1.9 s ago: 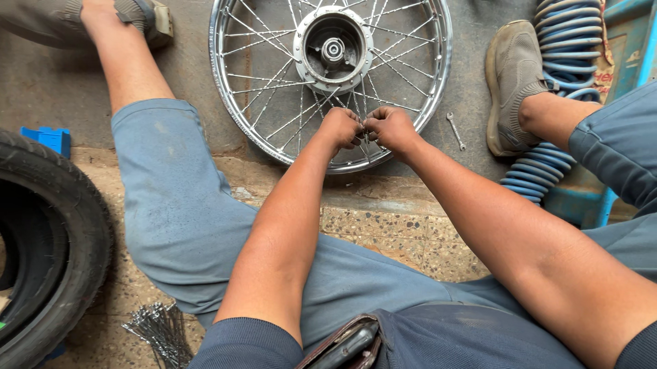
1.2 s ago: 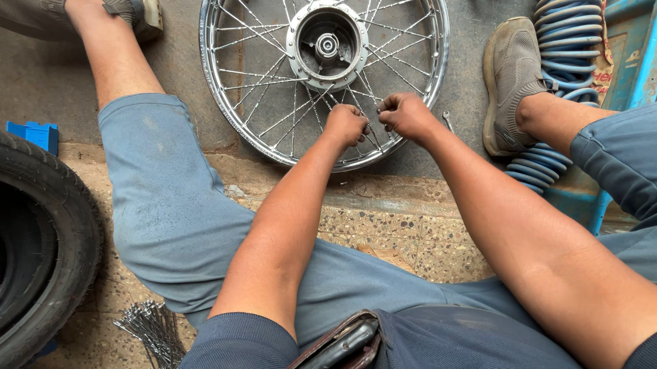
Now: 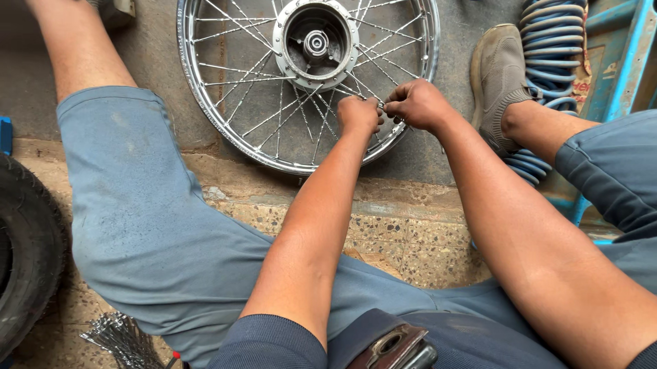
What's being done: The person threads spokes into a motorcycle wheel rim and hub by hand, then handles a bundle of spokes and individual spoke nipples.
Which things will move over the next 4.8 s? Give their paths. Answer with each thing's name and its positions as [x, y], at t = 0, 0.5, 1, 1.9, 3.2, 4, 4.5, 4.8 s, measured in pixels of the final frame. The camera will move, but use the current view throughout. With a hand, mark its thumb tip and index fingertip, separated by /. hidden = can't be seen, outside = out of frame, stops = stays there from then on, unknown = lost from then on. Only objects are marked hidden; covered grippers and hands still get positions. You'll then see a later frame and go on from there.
left hand: [375, 100]/[375, 107] [381, 101]/[377, 113] [379, 101]/[379, 106] [373, 110]/[370, 108] [381, 87]/[381, 90] stops
right hand: [387, 108]/[386, 107] [394, 98]/[396, 99] [425, 92]/[432, 89] [428, 96]/[437, 89] [396, 79]/[394, 56] [400, 72]/[396, 81] [396, 101]/[397, 96] [405, 99]/[399, 92]

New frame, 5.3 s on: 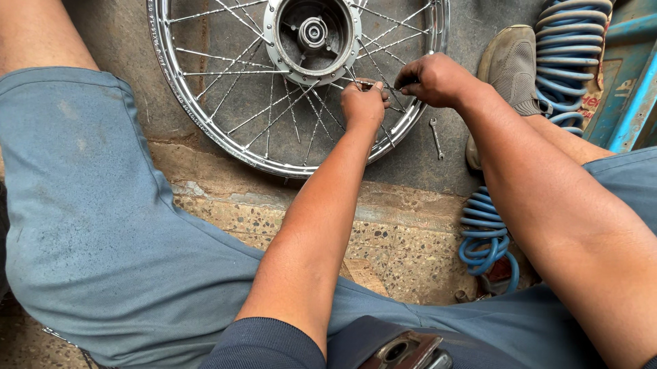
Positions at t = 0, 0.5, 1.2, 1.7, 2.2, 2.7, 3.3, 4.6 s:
chrome spoked motorcycle wheel with hub: [304, 38] [305, 40] [306, 30] [314, 30] [326, 30] [315, 25] [294, 29] [292, 31]
left hand: [380, 82]/[379, 84] [381, 86]/[380, 91] [381, 91]/[376, 99] [327, 127]/[319, 125] [331, 138]/[323, 133] [336, 136]/[325, 135] [341, 131]/[329, 131] [344, 131]/[333, 137]
right hand: [405, 92]/[399, 84] [394, 107]/[398, 101] [388, 121]/[392, 117] [392, 118]/[397, 113] [402, 107]/[405, 107] [395, 128]/[397, 135] [319, 203]/[319, 185] [342, 168]/[340, 158]

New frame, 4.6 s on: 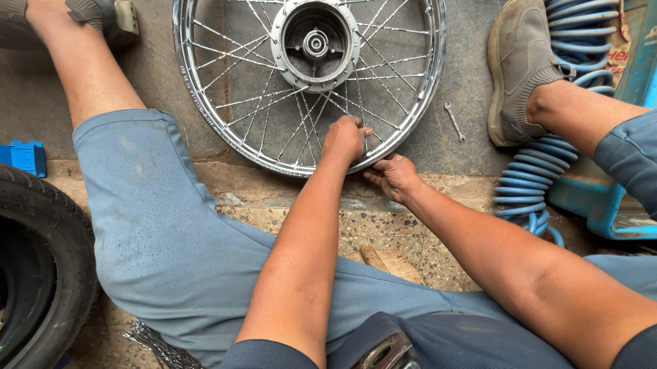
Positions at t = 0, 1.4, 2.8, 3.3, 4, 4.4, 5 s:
chrome spoked motorcycle wheel with hub: [312, 46] [311, 54] [323, 58] [324, 59] [322, 61] [323, 57] [324, 56]
left hand: [370, 130]/[361, 136] [370, 132]/[364, 136] [359, 162]/[350, 164] [360, 161]/[347, 168] [359, 163]/[348, 167] [364, 165]/[356, 170] [355, 191]/[339, 198]
right hand: [375, 163]/[372, 154] [372, 159]/[372, 152] [317, 130]/[323, 116] [318, 127]/[324, 116] [316, 131]/[324, 119] [315, 130]/[325, 117] [308, 127]/[319, 115]

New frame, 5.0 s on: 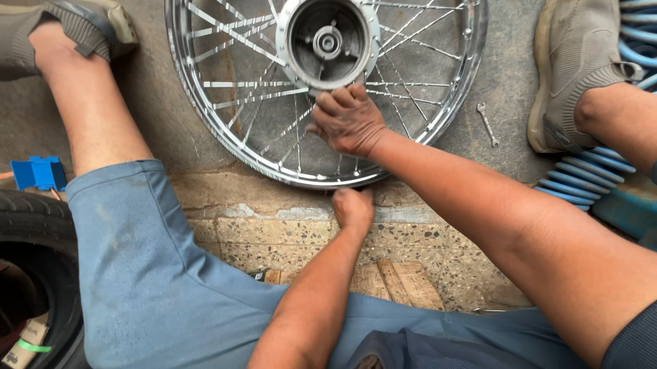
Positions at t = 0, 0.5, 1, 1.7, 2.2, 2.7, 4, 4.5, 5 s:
chrome spoked motorcycle wheel with hub: [326, 45] [344, 35] [336, 30] [339, 34] stops
left hand: [369, 189]/[351, 195] [361, 180]/[354, 185] [360, 181]/[350, 187] [341, 176]/[335, 166] [340, 175]/[336, 166] [340, 175]/[336, 167] [341, 175]/[337, 169] [340, 173]/[341, 167] [339, 173]/[345, 170]
right hand: [310, 131]/[321, 117] [301, 103]/[315, 94] [299, 111]/[313, 100] [311, 115]/[308, 99] stops

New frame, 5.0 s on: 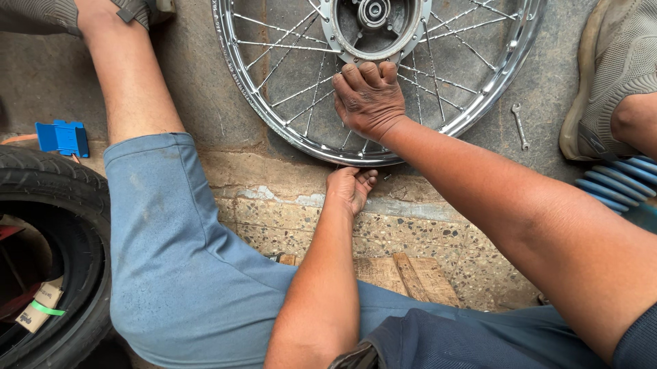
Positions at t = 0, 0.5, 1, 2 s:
left hand: [358, 163]/[364, 161] [365, 169]/[371, 169] [371, 152]/[361, 152] [369, 156]/[359, 154]

